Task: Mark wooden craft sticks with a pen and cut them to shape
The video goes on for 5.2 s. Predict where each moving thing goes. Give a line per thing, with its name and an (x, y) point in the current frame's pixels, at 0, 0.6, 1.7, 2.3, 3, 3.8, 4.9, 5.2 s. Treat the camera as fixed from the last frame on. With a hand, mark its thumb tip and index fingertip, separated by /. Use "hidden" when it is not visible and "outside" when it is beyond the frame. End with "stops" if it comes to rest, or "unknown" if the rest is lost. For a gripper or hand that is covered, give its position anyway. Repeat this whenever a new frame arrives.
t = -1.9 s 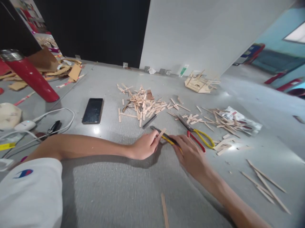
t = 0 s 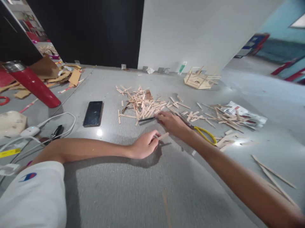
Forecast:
black pen: (148, 119) (184, 150) (187, 146) (172, 156) (176, 134) (183, 122) (171, 144) (170, 145)
short wooden craft stick: (162, 137) (156, 140) (158, 150) stops
left hand: (158, 139)/(161, 143) (157, 145)/(155, 143) (164, 178)/(161, 155) (163, 175)/(158, 154) (164, 174)/(159, 155) stops
right hand: (163, 120)/(157, 120) (173, 133)/(171, 133) (164, 138)/(166, 142) (163, 139)/(160, 142) (168, 127)/(165, 120) (175, 110)/(169, 113) (155, 144)/(165, 155) (154, 144)/(165, 155)

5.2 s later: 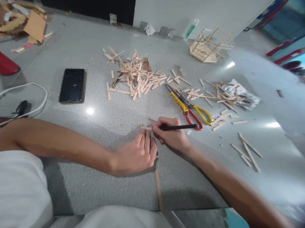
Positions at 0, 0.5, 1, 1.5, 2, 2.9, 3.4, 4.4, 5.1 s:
black pen: (176, 127) (190, 123) (176, 128) (175, 127) (177, 127) (188, 122) (194, 121) (177, 124) (177, 124)
left hand: (157, 154)/(153, 136) (157, 154)/(152, 137) (157, 154)/(153, 137) (157, 153)/(153, 136) (156, 153)/(153, 136) (148, 142)/(152, 136) (136, 128)/(141, 134) (156, 157)/(153, 133) (156, 157)/(152, 133)
right hand: (149, 124)/(160, 134) (158, 118)/(167, 126) (150, 122)/(160, 134) (149, 123)/(161, 134) (152, 123)/(162, 133) (160, 116)/(168, 128) (168, 110)/(173, 123) (151, 119)/(161, 129) (151, 119)/(160, 130)

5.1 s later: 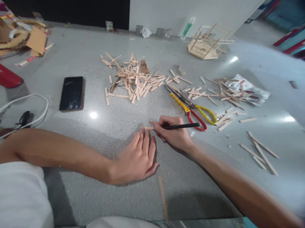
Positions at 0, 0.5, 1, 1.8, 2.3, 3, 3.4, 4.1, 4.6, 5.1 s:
black pen: (178, 127) (178, 126) (178, 125) (179, 125) (178, 125) (191, 115) (188, 119) (177, 125) stops
right hand: (150, 122)/(161, 133) (151, 122)/(161, 133) (151, 123)/(162, 134) (153, 122)/(163, 133) (151, 123)/(162, 134) (165, 109)/(170, 121) (160, 115)/(166, 125) (152, 122)/(161, 133) stops

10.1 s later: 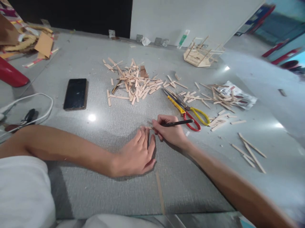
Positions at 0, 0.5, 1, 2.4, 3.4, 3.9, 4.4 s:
black pen: (174, 124) (173, 123) (175, 123) (196, 121) (156, 118) (160, 123) (160, 125)
short wooden craft stick: (151, 128) (151, 128) (151, 128) (151, 128) (151, 123) (151, 130) (171, 107)
left hand: (156, 158)/(153, 134) (156, 158)/(153, 134) (156, 159)/(154, 134) (155, 158)/(152, 135) (134, 131)/(140, 131) (133, 129)/(139, 131) (155, 110)/(155, 114)
right hand: (149, 120)/(160, 130) (148, 120)/(159, 130) (148, 120)/(160, 131) (163, 110)/(168, 117) (166, 117)/(157, 112) (166, 118)/(160, 117) (166, 118)/(160, 117)

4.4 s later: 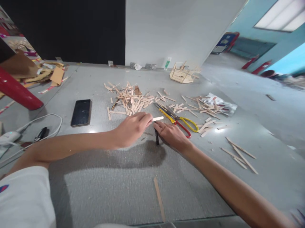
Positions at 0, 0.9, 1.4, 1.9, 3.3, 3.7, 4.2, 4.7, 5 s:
black pen: (156, 135) (158, 135) (157, 134) (169, 145) (178, 136) (166, 135) (164, 137) stops
short wooden craft stick: (155, 119) (147, 139) (147, 136) (144, 141) stops
left hand: (148, 122)/(148, 125) (136, 137)/(137, 140) (133, 132)/(132, 138) (152, 159)/(148, 143) (146, 166)/(145, 152) (150, 169)/(148, 150) stops
right hand: (160, 129)/(155, 128) (159, 129)/(155, 129) (161, 128)/(156, 127) (157, 132)/(157, 139) (162, 123)/(159, 124) (144, 134)/(153, 139) (142, 136)/(151, 145) stops

